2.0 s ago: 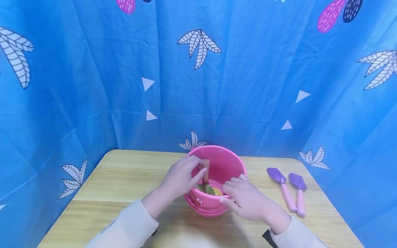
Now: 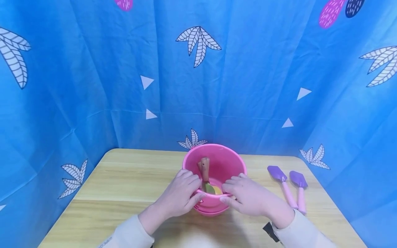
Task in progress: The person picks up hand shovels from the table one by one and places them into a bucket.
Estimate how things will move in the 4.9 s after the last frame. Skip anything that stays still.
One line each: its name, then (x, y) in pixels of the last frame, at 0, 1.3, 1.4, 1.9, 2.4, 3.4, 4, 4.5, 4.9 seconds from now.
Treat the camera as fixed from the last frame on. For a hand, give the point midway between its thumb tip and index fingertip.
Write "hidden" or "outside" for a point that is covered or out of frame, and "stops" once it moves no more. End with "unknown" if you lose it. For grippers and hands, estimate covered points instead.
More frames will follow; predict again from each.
right hand: (220, 201) (233, 181) (236, 178) (254, 166) (272, 162) (283, 177) (283, 183) stops

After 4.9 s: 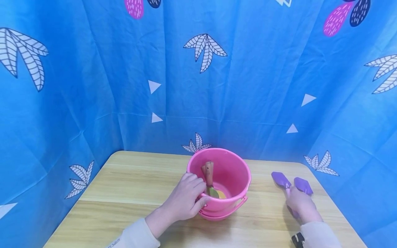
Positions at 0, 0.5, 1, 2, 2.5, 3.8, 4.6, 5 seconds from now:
purple square-blade shovel with pink handle: (288, 189) (286, 187) (285, 184) (282, 183) (279, 183) (273, 187) (288, 175) (289, 158)
right hand: (287, 189) (285, 185) (284, 186) (282, 177) (280, 177) (282, 175) (288, 160) (292, 148)

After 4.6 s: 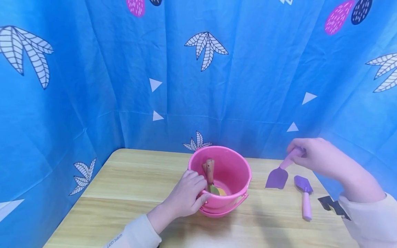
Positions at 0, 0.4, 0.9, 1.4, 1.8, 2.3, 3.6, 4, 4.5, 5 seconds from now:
purple square-blade shovel with pink handle: (283, 167) (286, 156) (285, 145) (264, 141) (253, 143) (246, 147) (232, 166) (230, 170) (230, 174) (226, 178)
right hand: (288, 158) (292, 146) (291, 133) (270, 129) (257, 132) (248, 138) (229, 158) (228, 162) (227, 163) (223, 159)

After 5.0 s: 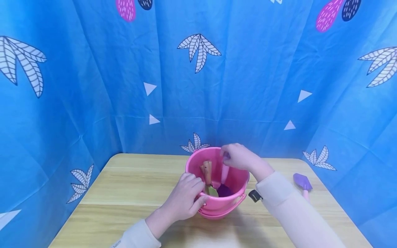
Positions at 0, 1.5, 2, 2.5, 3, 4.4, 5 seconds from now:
right hand: (221, 160) (219, 164) (221, 164) (225, 162) (234, 162) (280, 175) (293, 183)

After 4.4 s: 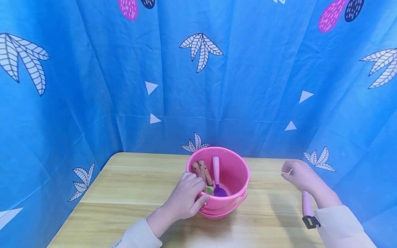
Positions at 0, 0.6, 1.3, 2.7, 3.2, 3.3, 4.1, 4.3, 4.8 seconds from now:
purple pointed shovel with pink handle: (306, 196) (306, 196) (306, 196) hidden (302, 191) (301, 189) (295, 186) (293, 184) (290, 178)
right hand: (281, 174) (293, 183) (303, 195) unknown

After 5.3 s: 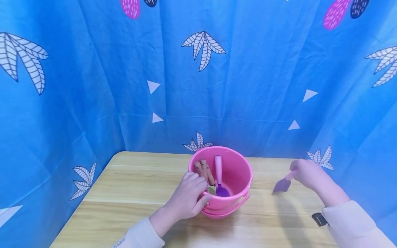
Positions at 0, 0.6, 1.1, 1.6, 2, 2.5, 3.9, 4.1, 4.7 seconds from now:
purple pointed shovel with pink handle: (289, 177) (287, 181) (287, 177) (292, 167) (294, 158) (288, 144) (248, 147) (245, 152) (242, 159)
right hand: (288, 174) (284, 178) (285, 173) (293, 161) (294, 151) (291, 136) (250, 138) (247, 142) (241, 154)

